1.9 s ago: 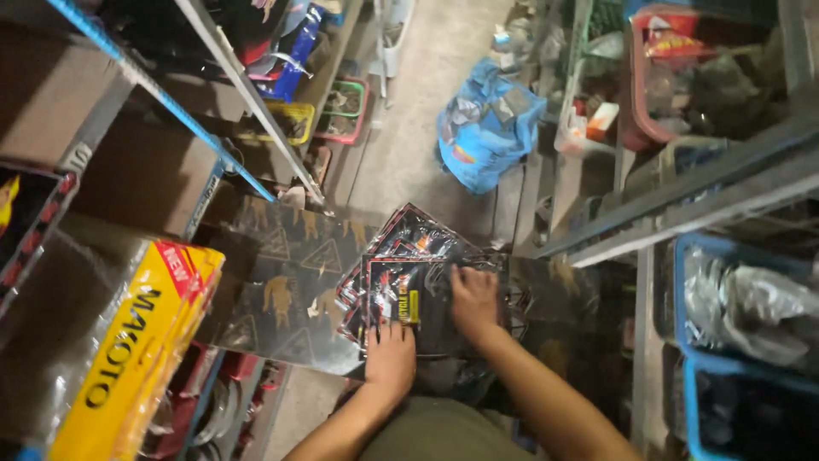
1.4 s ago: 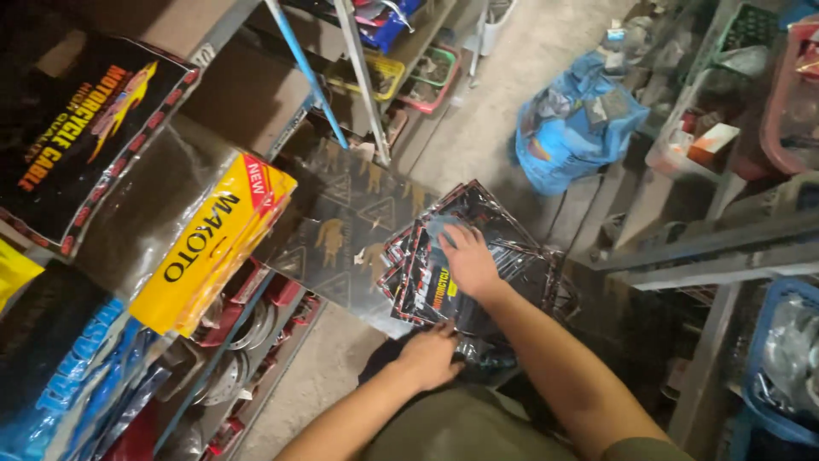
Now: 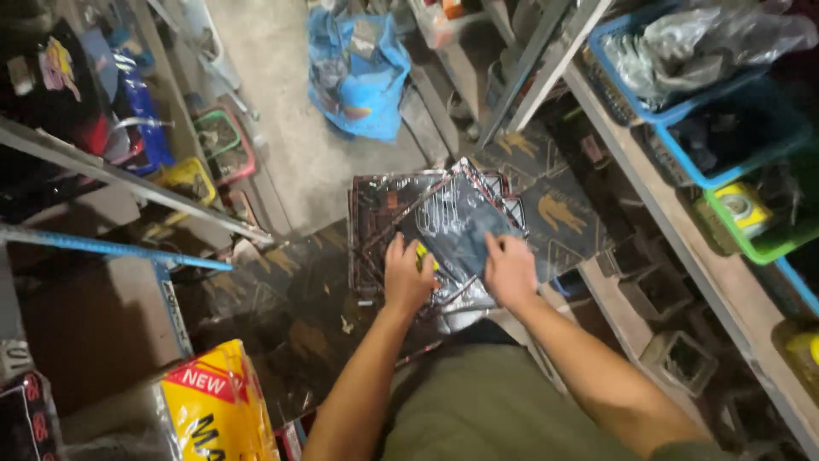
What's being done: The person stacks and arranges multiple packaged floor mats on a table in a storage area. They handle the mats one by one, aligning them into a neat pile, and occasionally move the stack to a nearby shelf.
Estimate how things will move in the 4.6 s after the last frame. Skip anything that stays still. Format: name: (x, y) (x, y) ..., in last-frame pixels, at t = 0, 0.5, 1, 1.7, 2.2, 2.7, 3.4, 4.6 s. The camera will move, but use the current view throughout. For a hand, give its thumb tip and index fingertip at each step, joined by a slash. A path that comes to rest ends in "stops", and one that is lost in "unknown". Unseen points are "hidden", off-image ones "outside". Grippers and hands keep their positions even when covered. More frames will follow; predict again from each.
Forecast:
blue-grey wiping cloth: (488, 238) (471, 190) (379, 266) (392, 222) (433, 253) (430, 252) (480, 193) (388, 232)
left hand: (430, 258)/(416, 242) (469, 288)/(457, 257) (488, 306)/(473, 282) (463, 301)/(448, 284) (407, 276)/(398, 266) (397, 275)/(392, 276) (478, 278)/(457, 250) (466, 280)/(448, 275)
right hand: (492, 258)/(485, 236) (473, 210)/(470, 190) (404, 282)/(377, 273) (412, 243)/(390, 231) (444, 278)/(425, 257) (433, 264)/(424, 242) (484, 228)/(476, 202) (409, 244)/(400, 239)

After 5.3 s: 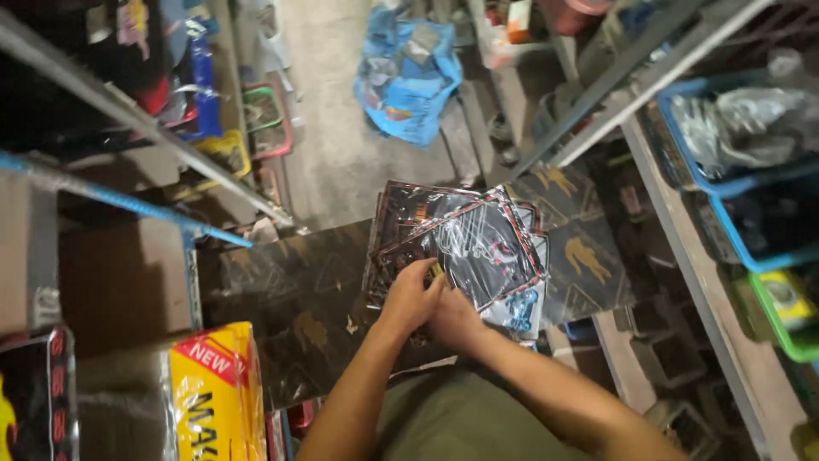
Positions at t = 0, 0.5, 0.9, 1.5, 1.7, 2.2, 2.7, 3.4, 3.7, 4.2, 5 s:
blue-grey wiping cloth: (435, 307) (481, 248) (489, 285) (522, 198) (480, 191) (426, 233) (463, 223) (502, 252) (512, 222) (429, 219) (470, 205)
black plastic packet with red border and yellow label: (461, 259) (462, 261) (463, 255) (476, 248) (471, 251) (470, 249) (466, 258) (461, 267) (451, 251) (460, 261) (456, 266)
left hand: (441, 279)/(436, 261) (431, 288)/(430, 270) (474, 284)/(455, 258) (526, 277)/(512, 243) (509, 274)/(504, 255) (525, 314)/(518, 286) (441, 256)/(436, 235) (459, 274)/(455, 248) (484, 282)/(472, 243) (492, 295)/(483, 287) (475, 285)/(466, 268)
right hand: (428, 309)/(426, 301) (477, 268)/(470, 249) (491, 305)/(482, 287) (519, 219)/(511, 200) (482, 215)/(467, 195) (445, 247)/(431, 242) (462, 248)/(453, 228) (505, 271)/(497, 258) (511, 243)/(503, 227) (447, 238)/(431, 232) (475, 220)/(461, 212)

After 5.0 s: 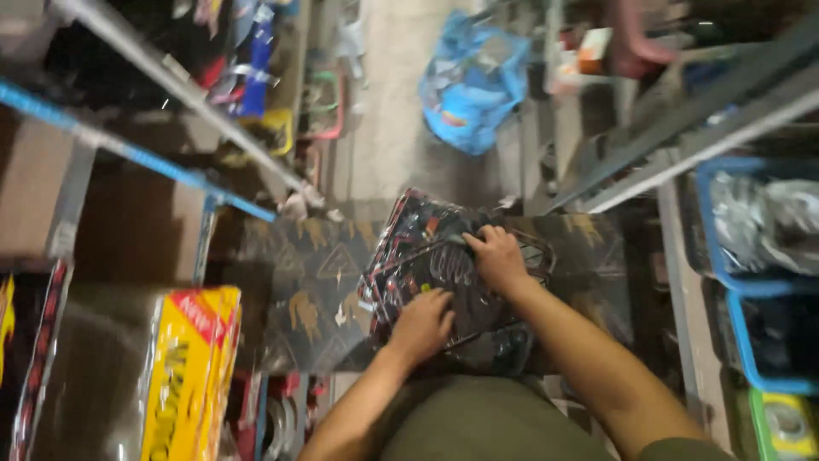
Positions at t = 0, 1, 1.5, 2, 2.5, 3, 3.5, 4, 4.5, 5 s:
blue-grey wiping cloth: (476, 233) (503, 308) (506, 246) (388, 266) (404, 259) (433, 269) (434, 313) (500, 302) (470, 238) (419, 317)
black plastic packet with red border and yellow label: (443, 291) (445, 290) (446, 288) (447, 293) (445, 292) (442, 293) (437, 293) (436, 281) (427, 299) (438, 307)
left hand: (453, 315)/(451, 295) (472, 315)/(467, 277) (478, 323)/(474, 271) (485, 346)/(470, 333) (469, 349)/(456, 320) (400, 290)/(403, 263) (422, 293)/(434, 270) (443, 311)/(438, 261) (450, 318)/(443, 266) (382, 316)/(349, 310)
right hand: (477, 249)/(465, 238) (503, 332)/(503, 309) (505, 263)/(500, 241) (398, 290)/(390, 286) (417, 272)/(410, 279) (435, 293)/(422, 273) (427, 332)/(426, 331) (492, 325)/(491, 298) (474, 260)/(464, 239) (424, 334)/(422, 335)

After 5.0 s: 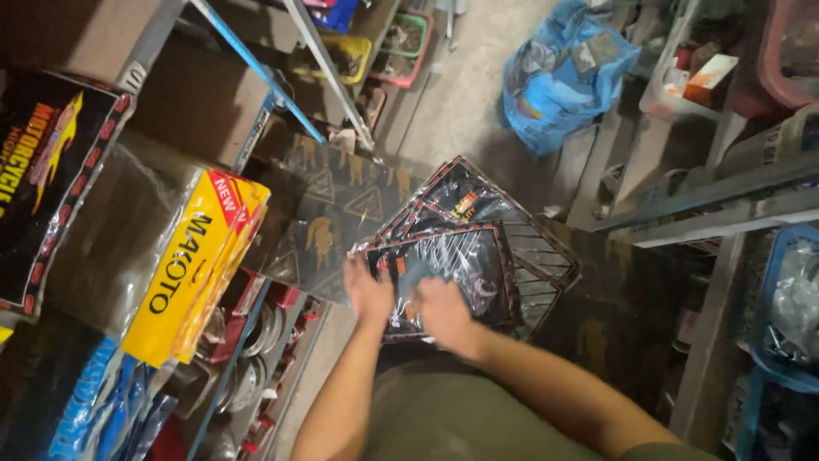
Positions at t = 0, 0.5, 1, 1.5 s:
blue-grey wiping cloth: (420, 284) (495, 256) (525, 256) (418, 250)
black plastic packet with red border and yellow label: (442, 282) (452, 281) (479, 268) (462, 264)
left hand: (386, 271)/(357, 255) (381, 245)/(378, 248) (423, 227)/(429, 200) (407, 227)/(421, 208)
right hand: (419, 302)/(417, 302) (487, 283)/(487, 263) (510, 282)/(516, 258) (401, 276)/(400, 251)

